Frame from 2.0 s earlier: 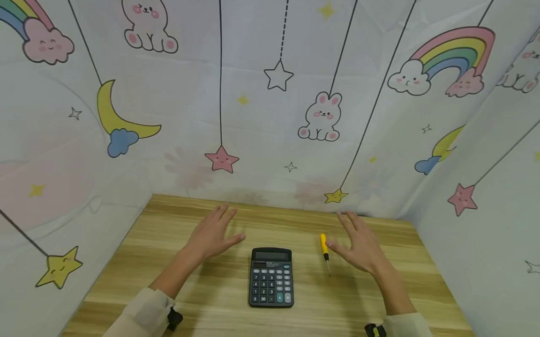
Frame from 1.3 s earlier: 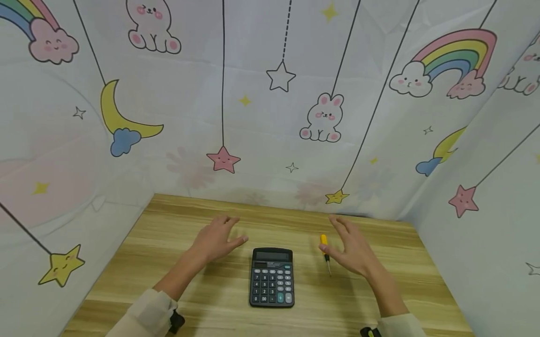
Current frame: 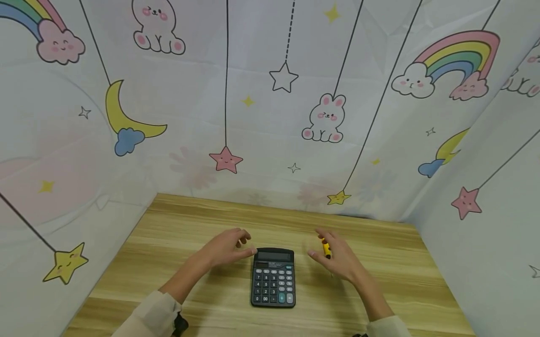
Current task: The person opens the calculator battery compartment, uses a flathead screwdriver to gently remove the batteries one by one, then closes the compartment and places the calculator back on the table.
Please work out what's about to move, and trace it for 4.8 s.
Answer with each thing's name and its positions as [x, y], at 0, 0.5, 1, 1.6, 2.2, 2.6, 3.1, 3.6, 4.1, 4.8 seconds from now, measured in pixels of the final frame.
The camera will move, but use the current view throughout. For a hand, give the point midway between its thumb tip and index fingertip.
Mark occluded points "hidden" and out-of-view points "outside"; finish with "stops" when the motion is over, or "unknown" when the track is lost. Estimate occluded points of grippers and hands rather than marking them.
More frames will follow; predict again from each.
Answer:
black calculator: [273, 277] [273, 277] [273, 277] [273, 277] [273, 277] [274, 277] [274, 277] [273, 272] [273, 263] [277, 247]
left hand: [249, 244] [249, 247] [251, 250] [250, 252] [252, 256] [253, 259] [254, 258] [256, 251] [256, 240] [257, 227]
right hand: [306, 239] [301, 243] [296, 248] [292, 254] [288, 259] [286, 260] [286, 260] [286, 256] [286, 250] [290, 235]

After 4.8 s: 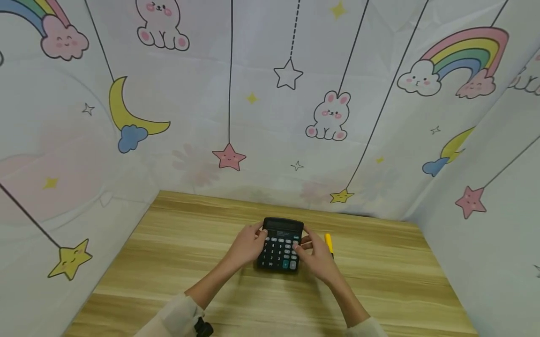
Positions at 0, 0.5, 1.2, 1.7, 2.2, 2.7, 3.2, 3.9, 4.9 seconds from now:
black calculator: [280, 245] [281, 239] [284, 237] [285, 235] [286, 233] [287, 231] [288, 227] stops
left hand: [260, 225] [261, 220] [264, 221] [265, 220] [264, 217] stops
right hand: [293, 234] [295, 229] [297, 226] [299, 228] [300, 226] [303, 225] stops

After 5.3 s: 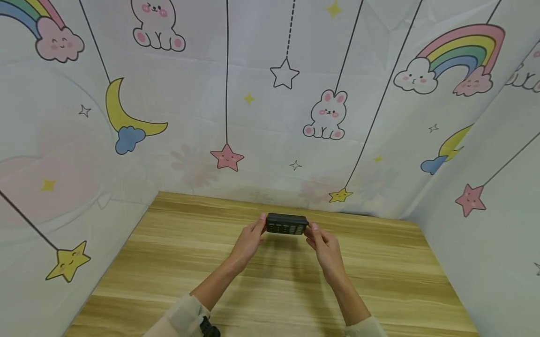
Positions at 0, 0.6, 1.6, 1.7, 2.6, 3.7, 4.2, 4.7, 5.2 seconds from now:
black calculator: [286, 224] [286, 224] [288, 225] [288, 225] [287, 230] [287, 232] [285, 233] [284, 237] [282, 241]
left hand: [261, 216] [262, 219] [265, 220] [266, 220] [266, 225] [266, 230] [266, 234] [264, 238] [264, 240]
right hand: [304, 223] [303, 224] [303, 226] [303, 226] [300, 229] [298, 233] [297, 235] [297, 237] [295, 240]

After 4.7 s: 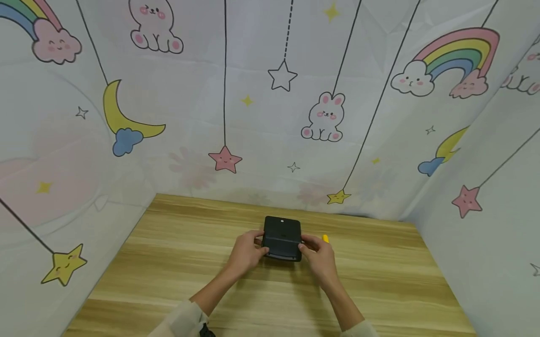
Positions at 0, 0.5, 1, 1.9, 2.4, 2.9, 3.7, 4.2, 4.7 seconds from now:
left hand: [263, 240] [263, 242] [262, 246] [263, 248] [265, 248] [269, 245] [276, 244] stops
right hand: [295, 238] [294, 242] [293, 246] [293, 249] [292, 248] [288, 246] [275, 246] stops

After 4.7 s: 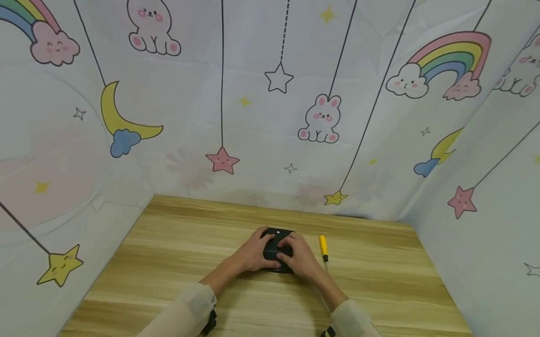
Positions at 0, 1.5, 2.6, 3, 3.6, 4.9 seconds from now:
small black battery cover: [276, 252] [275, 252] [276, 249] [277, 248] [279, 247] [291, 243]
right hand: [273, 249] [273, 248] [273, 248] [273, 247] [275, 246] [284, 243]

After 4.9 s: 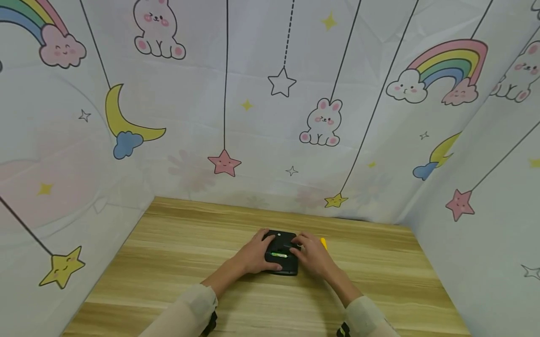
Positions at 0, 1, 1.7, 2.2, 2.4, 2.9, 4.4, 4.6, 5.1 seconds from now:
small black battery cover: [292, 245] [301, 244] [305, 245] [306, 247] [306, 249] stops
right hand: [286, 245] [295, 244] [298, 246] [299, 247] [300, 248] [299, 250] [301, 247] [303, 246] [308, 244]

